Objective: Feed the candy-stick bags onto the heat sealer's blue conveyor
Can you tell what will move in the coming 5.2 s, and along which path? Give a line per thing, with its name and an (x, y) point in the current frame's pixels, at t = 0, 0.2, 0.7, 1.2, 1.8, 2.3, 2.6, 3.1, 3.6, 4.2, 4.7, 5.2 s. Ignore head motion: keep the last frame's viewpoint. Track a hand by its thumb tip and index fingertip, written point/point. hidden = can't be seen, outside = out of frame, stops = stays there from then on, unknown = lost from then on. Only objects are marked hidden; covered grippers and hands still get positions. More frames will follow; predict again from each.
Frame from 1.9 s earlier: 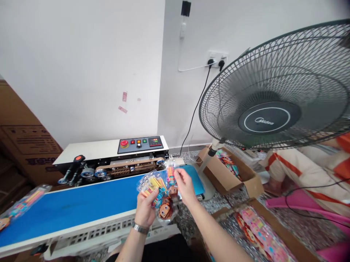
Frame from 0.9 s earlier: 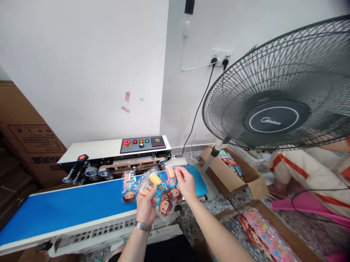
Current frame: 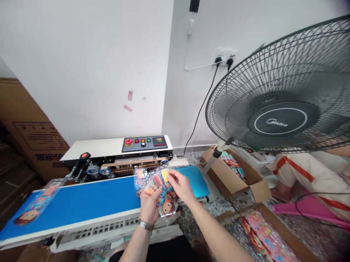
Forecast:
bunch of candy-stick bags: (157, 193) (157, 191) (158, 191) (161, 197) (160, 195) (162, 195) (160, 196) (163, 194) (163, 196) (165, 194) (166, 194) (178, 179)
candy-stick bag: (167, 181) (180, 179) (152, 183) (116, 188) (116, 188) hidden hidden hidden hidden hidden hidden hidden
candy-stick bag: hidden hidden hidden (169, 188) (181, 176) (152, 174) (152, 174) (152, 174) (152, 174) hidden hidden hidden
candy-stick bag: hidden hidden hidden hidden hidden (165, 188) (170, 184) (170, 176) (133, 184) (133, 184) (133, 184) hidden
candy-stick bag: hidden hidden hidden hidden hidden hidden hidden hidden (174, 183) (161, 176) (121, 186) (121, 186)
left hand: (163, 187)/(159, 179) (160, 186)/(156, 179) (161, 185)/(158, 178) (166, 190)/(165, 184) (162, 187)/(157, 182) (162, 186)/(159, 180) (163, 186)/(159, 182) (159, 186)/(158, 184) (161, 184)/(160, 183) (157, 182)/(160, 181) (159, 182)/(162, 183) (155, 180)/(157, 176)
right hand: (169, 176)/(167, 175) (180, 168)/(179, 167) (167, 174)/(165, 167) (166, 180)/(164, 179) (180, 167)/(181, 166) (167, 177)/(165, 176) (173, 176)/(171, 177) (172, 169)/(172, 163) (174, 178)/(175, 177) (168, 173)/(168, 167) (166, 191)/(166, 188) (177, 171)/(179, 168)

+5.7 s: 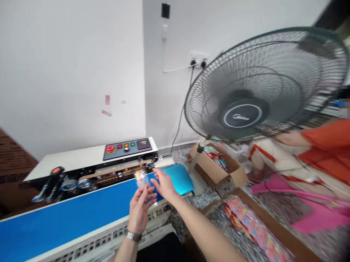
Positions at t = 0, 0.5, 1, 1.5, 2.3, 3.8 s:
bunch of candy-stick bags: hidden (213, 251) (213, 251) (214, 251) (222, 259) (227, 261)
left hand: (146, 190)/(147, 186) (161, 197)/(160, 193) (204, 231)/(199, 222) outside (233, 247)/(242, 234) (227, 233)/(232, 232)
right hand: (153, 181)/(152, 171) (325, 195)/(348, 184) outside (241, 258)/(257, 258) (238, 255)/(248, 247) (255, 252)/(249, 246)

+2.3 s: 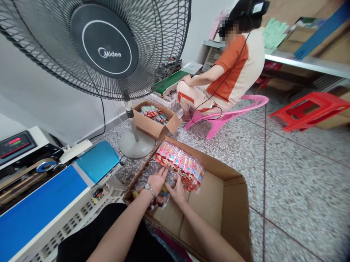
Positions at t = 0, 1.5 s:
left hand: (162, 182)/(168, 169) (158, 175)/(163, 171)
right hand: (168, 183)/(174, 173) (176, 175)/(175, 172)

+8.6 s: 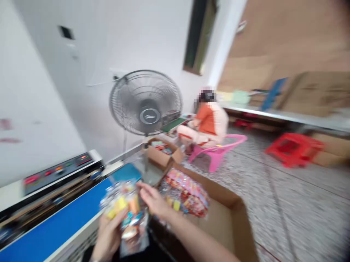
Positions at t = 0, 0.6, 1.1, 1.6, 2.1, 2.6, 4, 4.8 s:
bunch of candy-stick bags: (126, 215) (91, 234) outside (46, 254) (67, 234) (76, 226) stops
candy-stick bag: hidden hidden hidden (63, 222) (85, 202) (106, 183) outside hidden
candy-stick bag: hidden hidden hidden hidden hidden hidden (93, 192) outside
left hand: (128, 208)/(125, 197) (90, 225)/(92, 216) outside/(24, 253) outside/(20, 257) (61, 231)/(59, 224) (71, 222)/(69, 217) stops
right hand: (141, 193)/(136, 188) (103, 205)/(105, 202) unknown

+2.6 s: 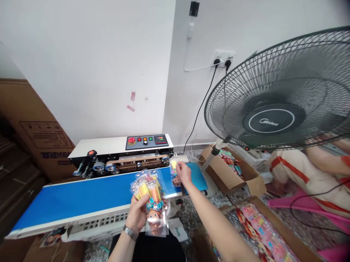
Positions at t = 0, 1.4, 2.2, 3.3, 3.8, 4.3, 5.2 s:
bunch of candy-stick bags: (151, 200) (151, 199) (151, 200) hidden hidden (165, 201) (153, 198)
candy-stick bag: (176, 172) (65, 190) hidden hidden hidden hidden hidden
candy-stick bag: hidden (164, 174) (100, 187) hidden hidden hidden hidden
candy-stick bag: hidden hidden hidden hidden hidden (185, 180) (152, 174)
right hand: (177, 166)/(176, 164) (168, 167)/(167, 163) (177, 167)/(174, 169) (175, 191)/(174, 182) unknown

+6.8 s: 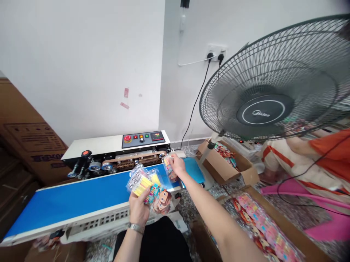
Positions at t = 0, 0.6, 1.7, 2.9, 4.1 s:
candy-stick bag: (170, 168) (126, 180) hidden hidden hidden
candy-stick bag: (159, 188) (175, 170) (107, 179) hidden hidden
candy-stick bag: hidden hidden (175, 168) (92, 189) hidden
candy-stick bag: hidden hidden hidden (176, 170) (100, 185)
right hand: (171, 159)/(171, 156) (179, 160)/(177, 162) (173, 166)/(178, 161) (180, 163)/(178, 165) (168, 168)/(166, 168)

